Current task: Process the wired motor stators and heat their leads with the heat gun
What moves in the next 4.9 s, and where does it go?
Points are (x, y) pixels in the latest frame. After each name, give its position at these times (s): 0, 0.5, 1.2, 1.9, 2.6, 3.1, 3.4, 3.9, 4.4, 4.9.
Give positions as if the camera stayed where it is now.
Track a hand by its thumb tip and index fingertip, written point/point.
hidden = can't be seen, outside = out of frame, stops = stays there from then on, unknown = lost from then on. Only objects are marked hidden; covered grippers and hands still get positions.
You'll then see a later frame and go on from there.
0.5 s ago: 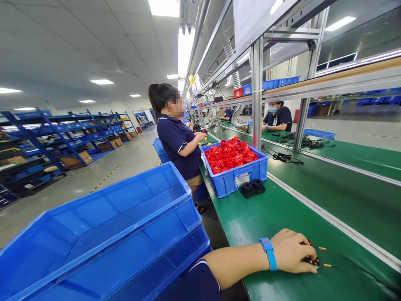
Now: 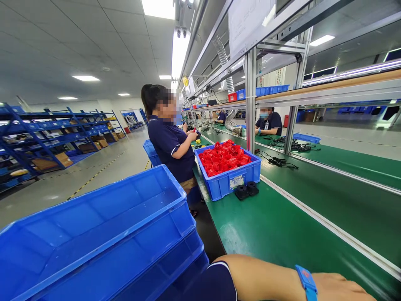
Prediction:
pink motor stator with black cable: (325, 272) outside outside outside outside outside outside (361, 296) stops
pale copper motor stator with black cable: (328, 288) outside outside outside outside outside outside outside outside outside

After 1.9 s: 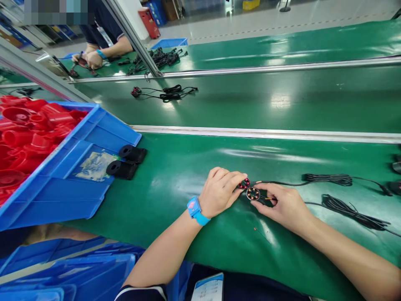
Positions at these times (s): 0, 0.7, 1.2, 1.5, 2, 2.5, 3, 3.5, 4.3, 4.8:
pink motor stator with black cable: (244, 182) (249, 187) (242, 185) (239, 178) (238, 172) (238, 172) (238, 172) (240, 172) (240, 181) (238, 185)
pale copper motor stator with black cable: (253, 193) (256, 199) (254, 203) (250, 202) (245, 196) (252, 203) (246, 198) (244, 201) stops
left hand: (242, 186)/(246, 177) (245, 193)/(257, 185) (243, 193)/(236, 169) (241, 185)/(241, 174) (249, 203)/(248, 193) (253, 207)/(252, 201) (246, 208)/(245, 202) (244, 181)/(244, 168) (241, 184)/(240, 179) (242, 196)/(239, 187)
right hand: (255, 198)/(255, 188) (260, 201)/(264, 199) (259, 207)/(255, 198) (254, 208)/(248, 197) (256, 211)/(252, 195) (260, 193)/(257, 199) (253, 213)/(247, 189) (263, 181)/(257, 168) (253, 174)/(250, 178) (260, 179)/(249, 169)

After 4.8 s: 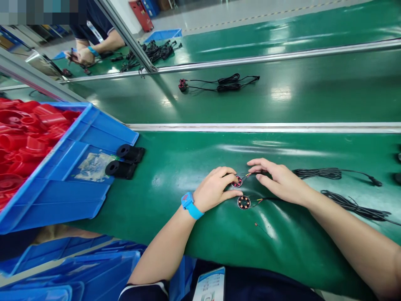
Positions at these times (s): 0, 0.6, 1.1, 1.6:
pale copper motor stator with black cable: (244, 202) (239, 194) (236, 192) (233, 193)
left hand: (242, 192)/(239, 183) (240, 201)/(238, 197) (238, 196)/(234, 195) (201, 160)/(201, 158)
right hand: (260, 175)/(249, 165) (332, 200)/(333, 183) unknown

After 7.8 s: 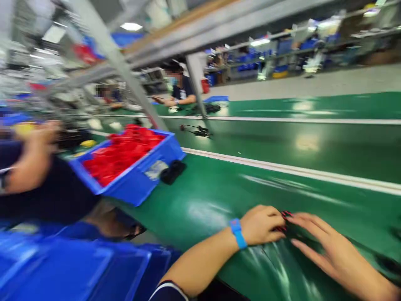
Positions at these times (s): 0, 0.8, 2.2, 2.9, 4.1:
pink motor stator with black cable: (285, 215) (290, 217) (290, 217) (285, 216) (281, 223)
red motor stator with black cable: hidden (288, 233) (285, 235) (279, 238) (280, 240)
left hand: (290, 243)/(286, 230) (292, 240)/(290, 224) (283, 237)/(288, 235) (287, 225)/(295, 207) (278, 249)/(278, 242)

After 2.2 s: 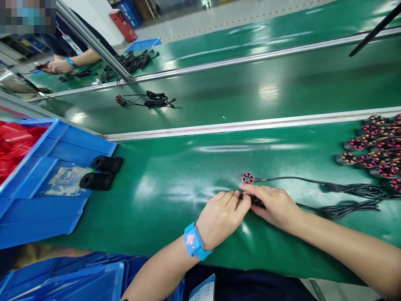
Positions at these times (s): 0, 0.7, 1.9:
pink motor stator with black cable: (248, 178) (245, 177) (242, 185)
left hand: (242, 202)/(248, 197) (248, 184)/(251, 167) (240, 213)/(239, 206)
right hand: (250, 204)/(241, 187) (258, 181)/(253, 177) (267, 204)/(271, 202)

